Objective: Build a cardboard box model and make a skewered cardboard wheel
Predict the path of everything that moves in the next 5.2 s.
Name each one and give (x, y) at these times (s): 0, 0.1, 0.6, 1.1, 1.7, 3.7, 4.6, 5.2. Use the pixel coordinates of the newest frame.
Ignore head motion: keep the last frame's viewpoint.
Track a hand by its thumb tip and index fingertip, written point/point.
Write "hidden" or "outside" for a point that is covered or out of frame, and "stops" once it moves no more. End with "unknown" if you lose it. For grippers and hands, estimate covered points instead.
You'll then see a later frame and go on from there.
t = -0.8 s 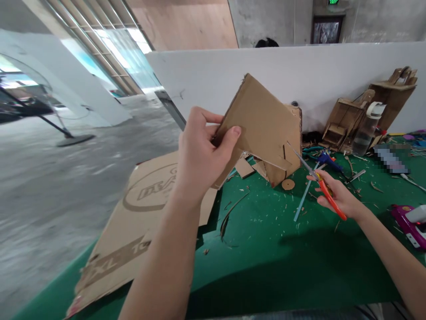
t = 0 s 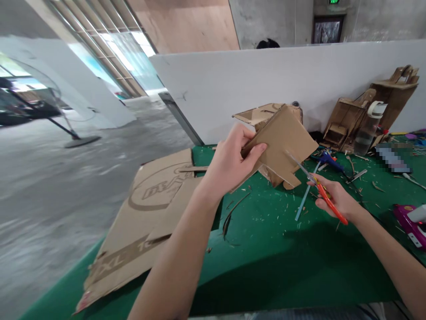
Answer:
scissors with red and yellow handles: (317, 185) (317, 185) (320, 185) (318, 184) (316, 186) (330, 171) (356, 172) (319, 181)
notched cardboard sheet: (280, 147) (281, 148) (285, 148) (284, 148) (286, 150) hidden (311, 148) (275, 100)
right hand: (312, 201)/(308, 176) (312, 200)/(307, 179) (315, 193)/(314, 180) (311, 193)/(320, 182) (307, 193)/(320, 198) (320, 187)/(310, 185) (330, 169)/(325, 161) (312, 195)/(312, 188)

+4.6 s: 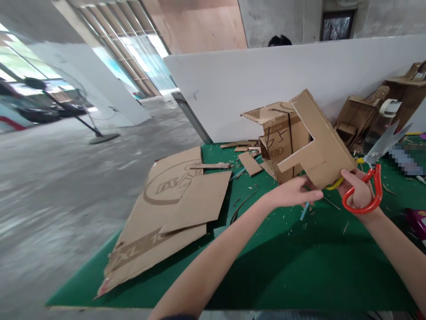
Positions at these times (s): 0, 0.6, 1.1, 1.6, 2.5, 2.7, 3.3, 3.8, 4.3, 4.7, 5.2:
scissors with red and yellow handles: (368, 173) (327, 181) (326, 181) (329, 181) (328, 180) (346, 171) (382, 159) (362, 161) (352, 163) (345, 165) (345, 171)
notched cardboard sheet: (321, 147) (286, 98) (297, 112) (297, 108) (259, 95) (279, 106) (355, 148) (344, 164) stops
small cardboard square: hidden hidden hidden hidden (263, 142) (272, 152) (304, 186) (303, 187) (301, 189) (305, 177) (312, 178)
round cardboard disc: (296, 184) (296, 184) (296, 184) (296, 184) (296, 184) (296, 184) hidden hidden hidden (300, 170) (308, 173)
left hand: (330, 200)/(319, 199) (290, 145)/(287, 153) (302, 155)/(299, 165) (303, 155)/(300, 164) (254, 124)/(249, 134) unknown
right hand: (340, 169)/(334, 161) (320, 195)/(320, 188) (321, 188)/(327, 196) (321, 188)/(337, 197) (319, 193)/(322, 190) (330, 182)/(326, 178) (352, 163)/(357, 165) (349, 168)/(355, 171) unknown

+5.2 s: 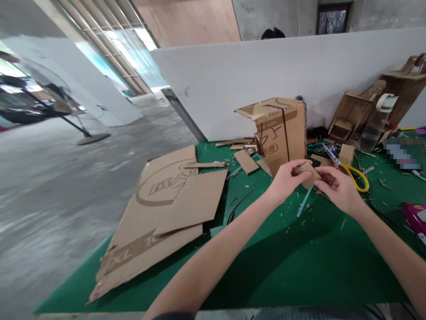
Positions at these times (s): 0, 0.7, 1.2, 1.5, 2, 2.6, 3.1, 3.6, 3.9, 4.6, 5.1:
small cardboard square: (309, 175) (317, 174) (318, 175) (318, 173) (315, 178) (308, 176) (304, 173) (314, 188) stops
round cardboard disc: (304, 170) (315, 173) (316, 174) (315, 172) (311, 174) (306, 175) (302, 172) (313, 186) (314, 187) hidden hidden
thin stick: hidden hidden hidden hidden hidden hidden (323, 171) (336, 175) (329, 180) hidden hidden
left hand: (312, 174)/(313, 163) (316, 183)/(317, 163) (318, 184)/(315, 167) (315, 185)/(315, 166) (312, 188)/(316, 172) (308, 176)/(308, 180) (307, 173)/(305, 174) (320, 185)/(316, 189) (321, 184)/(317, 190) stops
right hand: (316, 183)/(314, 171) (321, 175)/(320, 172) (319, 177)/(319, 176) (318, 177)/(319, 177) (311, 181)/(315, 182) (312, 184)/(314, 180) (324, 179)/(323, 179) (343, 158)/(332, 179) (336, 164)/(328, 185) (322, 183)/(322, 199) (323, 182)/(322, 198)

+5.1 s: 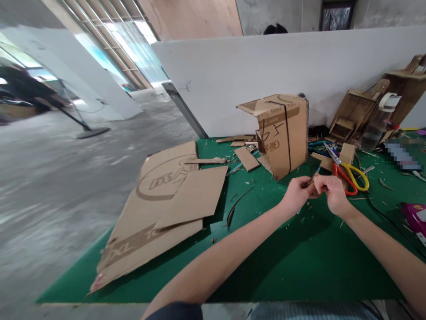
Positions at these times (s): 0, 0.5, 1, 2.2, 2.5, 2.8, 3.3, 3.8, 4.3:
small cardboard square: (313, 188) (313, 192) (317, 197) (306, 165) (307, 167) (308, 167) (313, 170) (301, 166) (304, 167)
round cardboard disc: hidden hidden hidden (304, 162) (305, 164) (307, 166) (312, 168) (299, 164) (302, 165)
left hand: (324, 184)/(316, 190) (325, 189)/(319, 192) (325, 196)/(322, 197) (302, 170)/(302, 172) (303, 172)/(303, 173) (304, 173)/(305, 173) (309, 175)/(309, 175) (302, 166)/(303, 167) (304, 168)/(302, 166)
right hand: (323, 180)/(322, 196) (322, 183)/(324, 198) (320, 187)/(327, 200) (309, 174)/(312, 184) (310, 179)/(315, 188) (308, 174)/(316, 184) (308, 172)/(315, 182) (319, 170)/(314, 176) (327, 174)/(331, 167)

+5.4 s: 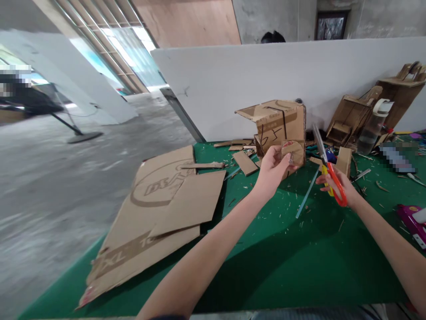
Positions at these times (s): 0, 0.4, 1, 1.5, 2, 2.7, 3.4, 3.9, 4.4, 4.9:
scissors with red and yellow handles: (328, 168) (317, 177) (315, 177) (316, 177) (320, 175) (316, 178) (316, 178) (316, 178) (320, 174) (315, 177)
left hand: (293, 153)/(288, 151) (289, 153)/(285, 150) (293, 155)/(291, 150) (295, 158)/(293, 150) (298, 160)/(298, 151) (290, 152)/(288, 154) stops
right hand: (323, 175)/(322, 174) (312, 191)/(313, 184) (311, 190)/(313, 186) (308, 189)/(315, 188) (312, 184)/(320, 188) (309, 192)/(314, 186) (308, 190)/(315, 187) (309, 186)/(317, 187) (312, 183)/(320, 187) (310, 191)/(316, 185)

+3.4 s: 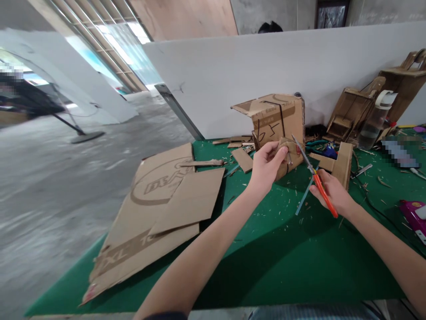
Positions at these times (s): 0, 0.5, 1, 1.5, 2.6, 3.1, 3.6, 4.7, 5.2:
small cardboard square: (291, 154) (291, 154) (291, 155) (289, 158) (292, 157) (292, 157) (284, 159) (291, 154) (292, 157)
left hand: (288, 148)/(287, 149) (290, 149)/(290, 149) (289, 148)/(287, 149) (292, 149)/(287, 151) (295, 155)/(293, 157) (293, 153)/(285, 149) (291, 153)/(282, 151) (287, 149)/(284, 144) (292, 152)/(290, 149)

